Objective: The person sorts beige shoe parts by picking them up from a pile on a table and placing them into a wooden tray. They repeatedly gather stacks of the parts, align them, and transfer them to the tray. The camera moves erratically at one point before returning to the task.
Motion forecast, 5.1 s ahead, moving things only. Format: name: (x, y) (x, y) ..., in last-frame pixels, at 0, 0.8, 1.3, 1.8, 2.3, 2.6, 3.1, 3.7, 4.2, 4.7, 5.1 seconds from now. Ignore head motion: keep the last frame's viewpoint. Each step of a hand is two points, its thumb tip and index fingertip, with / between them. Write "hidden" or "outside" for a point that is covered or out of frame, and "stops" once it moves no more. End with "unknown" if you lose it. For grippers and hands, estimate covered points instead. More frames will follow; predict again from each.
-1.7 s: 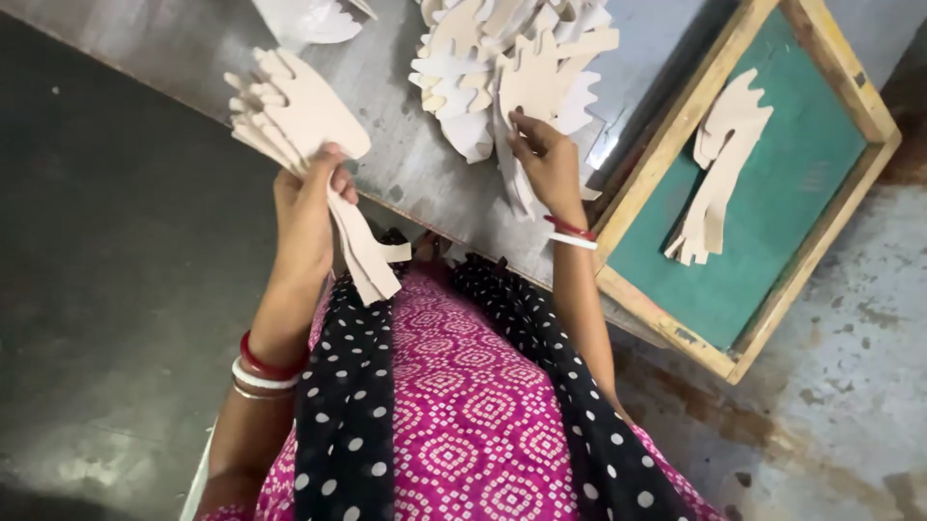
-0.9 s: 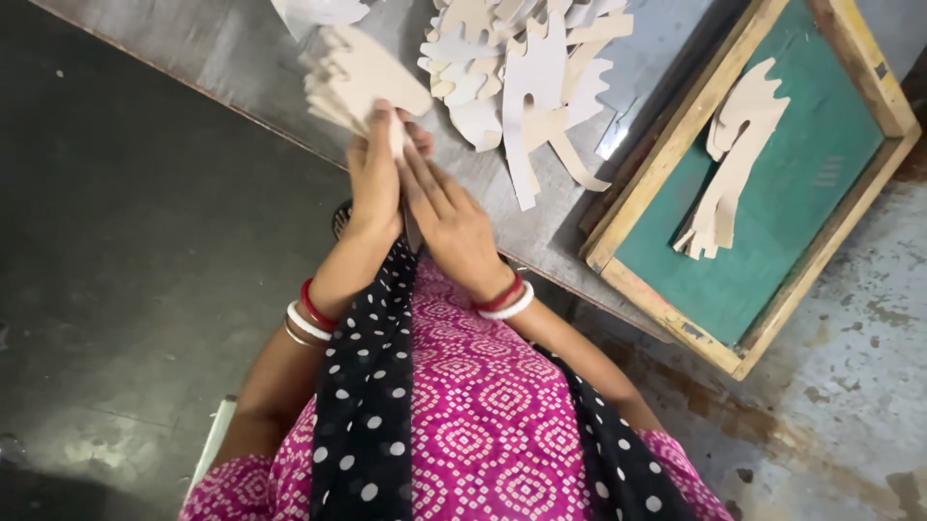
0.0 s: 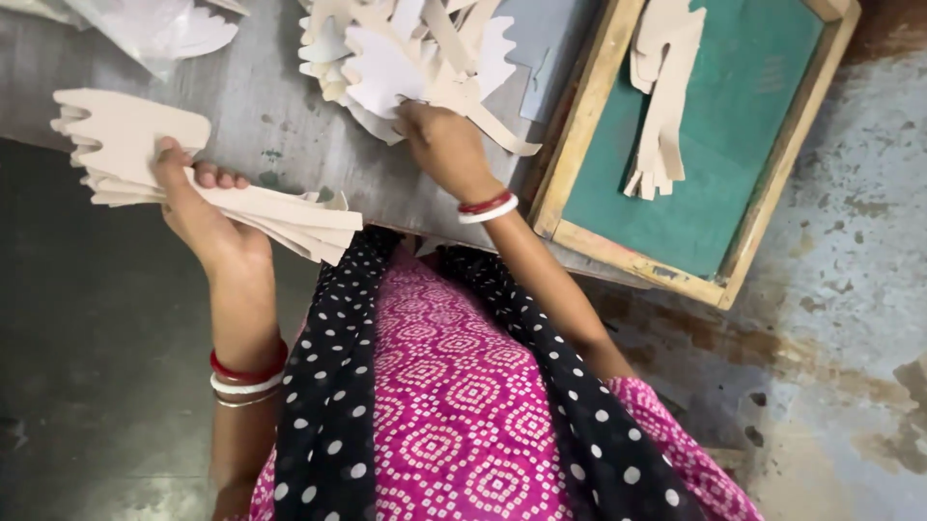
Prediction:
stack of beige shoe parts: (196, 174) (196, 191) (244, 173) (167, 233) (189, 235) (185, 230) (193, 218) (153, 259) (147, 257) (166, 245) (181, 232)
pile of loose shoe parts: (413, 51) (413, 51) (413, 51) (413, 51) (413, 51) (413, 51) (413, 51) (409, 35) (421, 31) (496, 7) (445, 51)
beige shoe part: (391, 75) (405, 63) (217, 138) (102, 219) (106, 230) hidden hidden hidden hidden hidden hidden
left hand: (162, 144)/(183, 165) (129, 185)/(191, 181) (238, 170)/(279, 165) (131, 212)/(168, 204) (147, 214)/(198, 203) (157, 208)/(184, 198) (136, 199)/(179, 205) (111, 239)/(142, 247) (112, 240)/(141, 247) (137, 227)/(161, 237) (152, 212)/(176, 221)
right hand: (414, 126)/(406, 108) (436, 142)/(442, 94) (297, 200)/(282, 173) (301, 251)/(249, 225) (290, 229)/(222, 214) (312, 247)/(257, 230) (319, 275)/(285, 234) (418, 98)/(360, 14) (417, 43)/outside outside outside

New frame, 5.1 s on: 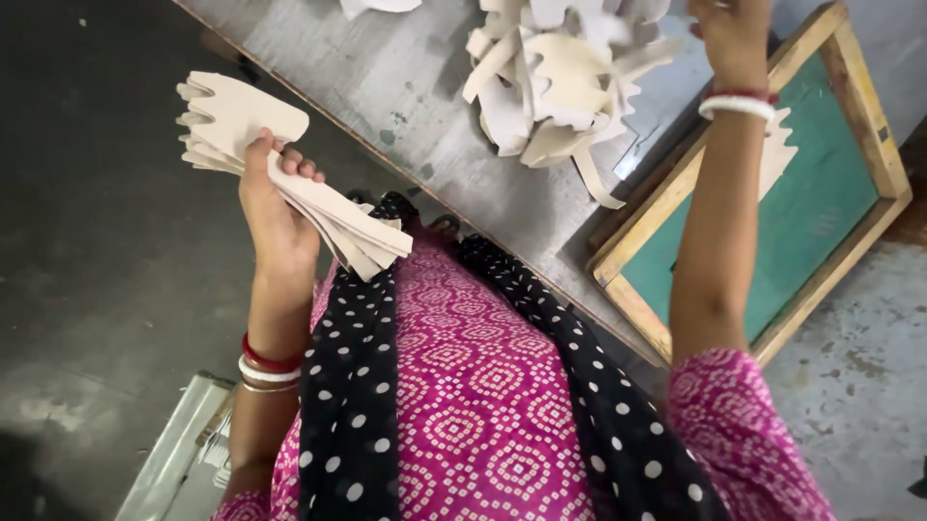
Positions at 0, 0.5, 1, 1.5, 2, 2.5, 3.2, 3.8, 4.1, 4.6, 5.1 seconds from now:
stack of beige shoe parts: (278, 162) (297, 159) (311, 156) (388, 141) (333, 116) (273, 104) (348, 139) (358, 136) (366, 126) (303, 111) (251, 129)
pile of loose shoe parts: (562, 72) (514, 74) (511, 93) stops
beige shoe part: hidden hidden (509, 58) (390, 95) (304, 61) hidden hidden hidden hidden hidden hidden
beige shoe part: hidden hidden hidden (507, 125) (507, 125) (529, 114) (603, 83) (637, 72) (374, 110) hidden hidden
left hand: (261, 134)/(276, 151) (288, 127)/(301, 141) (312, 134)/(324, 146) (377, 117)/(408, 128) (324, 75)/(341, 86) (281, 73)/(290, 95) (375, 126)/(375, 129) (377, 127)/(384, 127) (385, 131)/(398, 138) (270, 62)/(287, 77) (194, 91)/(249, 111)
right hand: (690, 4)/outside (505, 25)/(530, 9) (526, 84)/(556, 63) (401, 183)/(388, 161) (407, 200)/(392, 162) (526, 133)/(570, 107) (577, 109)/(579, 102) (639, 126)/(644, 99) (399, 153)/(411, 148) (433, 192)/(447, 192) (428, 126)/(418, 102)

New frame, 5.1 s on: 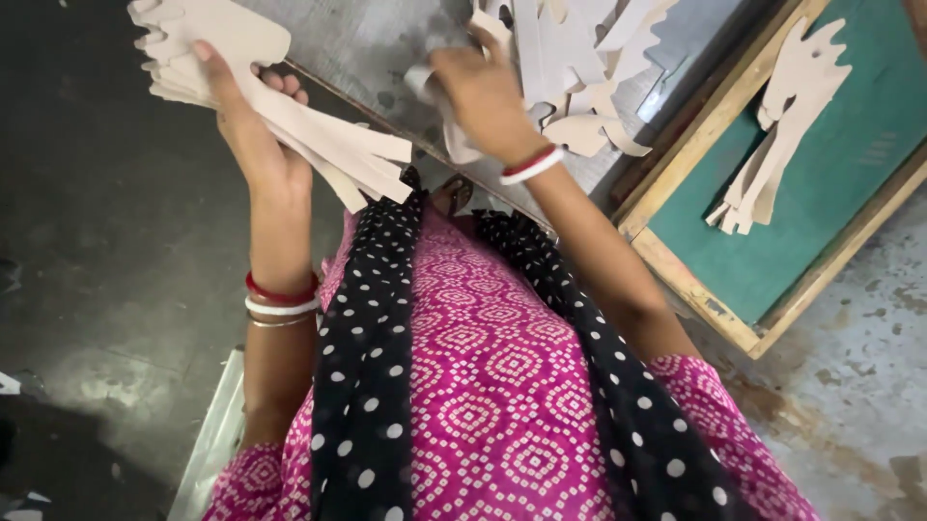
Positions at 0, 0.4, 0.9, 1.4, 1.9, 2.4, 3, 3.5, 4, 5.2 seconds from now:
stack of beige shoe parts: (261, 94) (357, 119) (386, 110) (384, 105) (319, 88) (296, 74) (417, 94) (413, 53) (480, 54) (438, 40)
beige shoe part: (456, 123) (499, 93) (597, 78) (376, 60) hidden hidden hidden hidden hidden hidden
beige shoe part: (579, 133) (579, 133) (579, 133) (579, 133) (579, 133) (628, 86) (565, 136) (536, 104) outside (846, 26)
left hand: (197, 53)/(256, 73) (344, 94)/(358, 96) (400, 96)/(404, 92) (403, 95)/(406, 78) (288, 52)/(299, 59) (285, 30)/(296, 43) (425, 76)/(435, 77) (472, 75)/(466, 61) (517, 93)/(509, 106) (455, 25)/(450, 34)
right hand: (450, 82)/(439, 54) (441, 95)/(425, 80) (552, 64)/(544, 64) (422, 103)/(450, 117) (446, 143)/(455, 142) (644, 88)/(655, 82) (568, 74)/(587, 54) (530, 94)/(533, 78) (869, 87)/(874, 88) (776, 127)/(789, 57)

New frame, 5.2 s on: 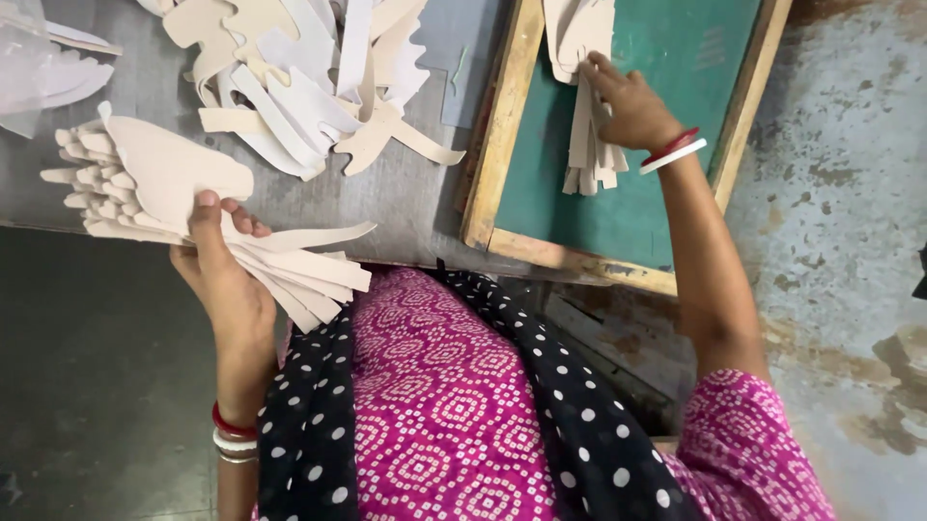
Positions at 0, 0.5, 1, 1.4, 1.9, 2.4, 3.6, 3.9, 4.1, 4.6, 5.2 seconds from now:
stack of beige shoe parts: (203, 210) (201, 205) (181, 247) (171, 247) (173, 253) (158, 253) (145, 273) (145, 275) (129, 274) (154, 273) (193, 264)
pile of loose shoe parts: (311, 72) (311, 72) (311, 72) (311, 72) (311, 72) (368, 106) (321, 139) (310, 156) stops
beige shoe part: (587, 43) (574, 40) (586, 32) (585, 46) (593, 83) (593, 83) (593, 83) (593, 83) hidden hidden hidden
beige shoe part: hidden hidden hidden hidden hidden hidden (305, 100) (405, 35) (633, 13) (540, 125) (540, 125)
left hand: (208, 195)/(219, 196) (209, 190)/(219, 190) (177, 227)/(192, 230) (174, 230)/(187, 231) (170, 231)/(191, 233) (158, 232)/(171, 230) (142, 252)/(159, 252) (143, 254)/(160, 254) (133, 253)/(148, 253) (153, 252)/(172, 255) (203, 245)/(211, 243)
right hand: (602, 126)/(582, 66) (594, 23)/(595, 15) (593, 20)/(616, 23) (586, 42)/(614, 4) (478, 91)/(510, 24) (426, 187)/(414, 164) (409, 110)/(368, 75) (494, 43)/(485, 26) (682, 27)/(700, 3) (518, 95)/(508, 70) (395, 67)/(379, 32)

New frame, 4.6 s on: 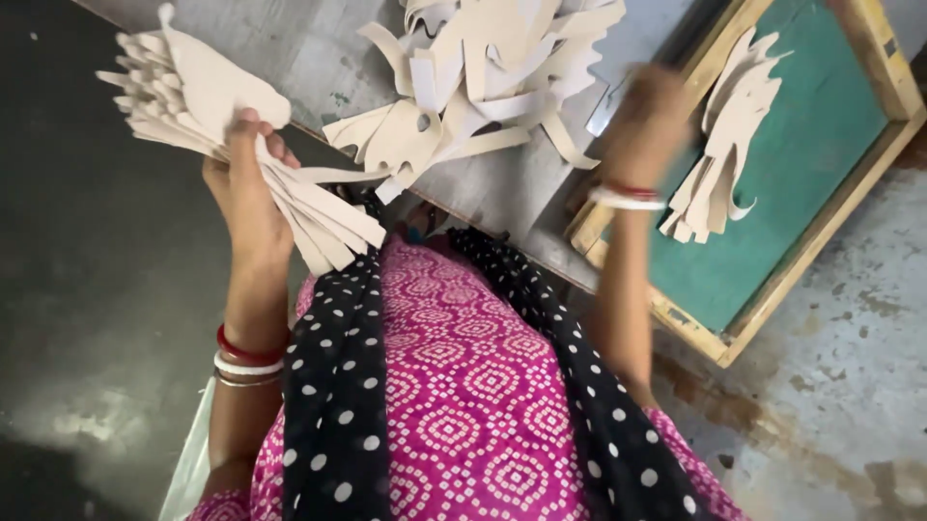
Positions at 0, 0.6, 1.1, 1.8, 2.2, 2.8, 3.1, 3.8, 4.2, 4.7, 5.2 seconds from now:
stack of beige shoe parts: (239, 137) (279, 143) (295, 136) (124, 150) (171, 154) (194, 156) (205, 157) (247, 149) (297, 138) (267, 148) (269, 127)
pile of loose shoe parts: (485, 72) (485, 72) (485, 72) (485, 72) (505, 76) (524, 65) stops
beige shoe part: hidden (526, 29) (294, 91) (71, 103) (142, 111) (169, 110) (182, 112) (228, 103) hidden hidden hidden
beige shoe part: hidden hidden hidden hidden (479, 74) (591, 55) (637, 47) (588, 19) (301, 81) hidden hidden
left hand: (249, 116)/(261, 126) (300, 128)/(301, 130) (302, 127)/(320, 126) (83, 126)/(120, 133) (161, 142)/(182, 151) (183, 133)/(203, 145) (195, 133)/(216, 144) (256, 135)/(267, 138) (301, 114)/(324, 115) (267, 128)/(291, 139) (259, 115)/(274, 129)
right hand: (632, 104)/(634, 77) (549, 29)/outside (337, 179)/(311, 147) (436, 202)/(412, 163) (438, 146)/(416, 122) unknown

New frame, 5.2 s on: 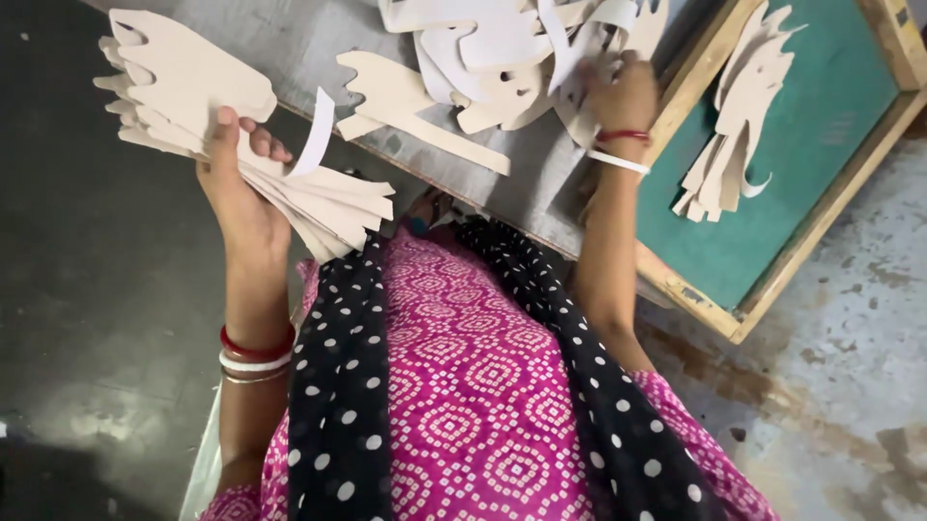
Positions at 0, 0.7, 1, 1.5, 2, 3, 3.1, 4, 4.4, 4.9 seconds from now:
stack of beige shoe parts: (235, 127) (275, 139) (272, 140) (273, 142) (228, 112) (232, 138) (230, 140) (155, 142) (159, 138) (187, 132)
pile of loose shoe parts: (514, 51) (514, 51) (514, 51) (514, 51) (514, 51) (514, 51) (514, 51) (488, 56) (467, 42) (493, 25)
beige shoe part: (630, 36) (421, 62) (273, 78) (254, 90) hidden hidden hidden hidden hidden hidden
beige shoe part: (394, 97) (394, 97) (394, 97) (394, 97) (394, 97) (235, 92) (214, 94) hidden hidden hidden
left hand: (222, 115)/(241, 129) (286, 122)/(302, 122) (289, 131)/(300, 112) (283, 130)/(296, 112) (194, 87)/(224, 95) (243, 129)/(250, 123) (233, 131)/(236, 116) (161, 117)/(163, 117) (176, 118)/(183, 124) (205, 118)/(208, 119)
right hand: (592, 67)/(621, 57) (410, 90)/(386, 51) (317, 152)/(274, 122) (326, 166)/(291, 146) (357, 180)/(327, 123) (300, 101)/(294, 85) (260, 143)/(261, 120) (478, 57)/(468, 10) outside (363, 66)/(385, 8)

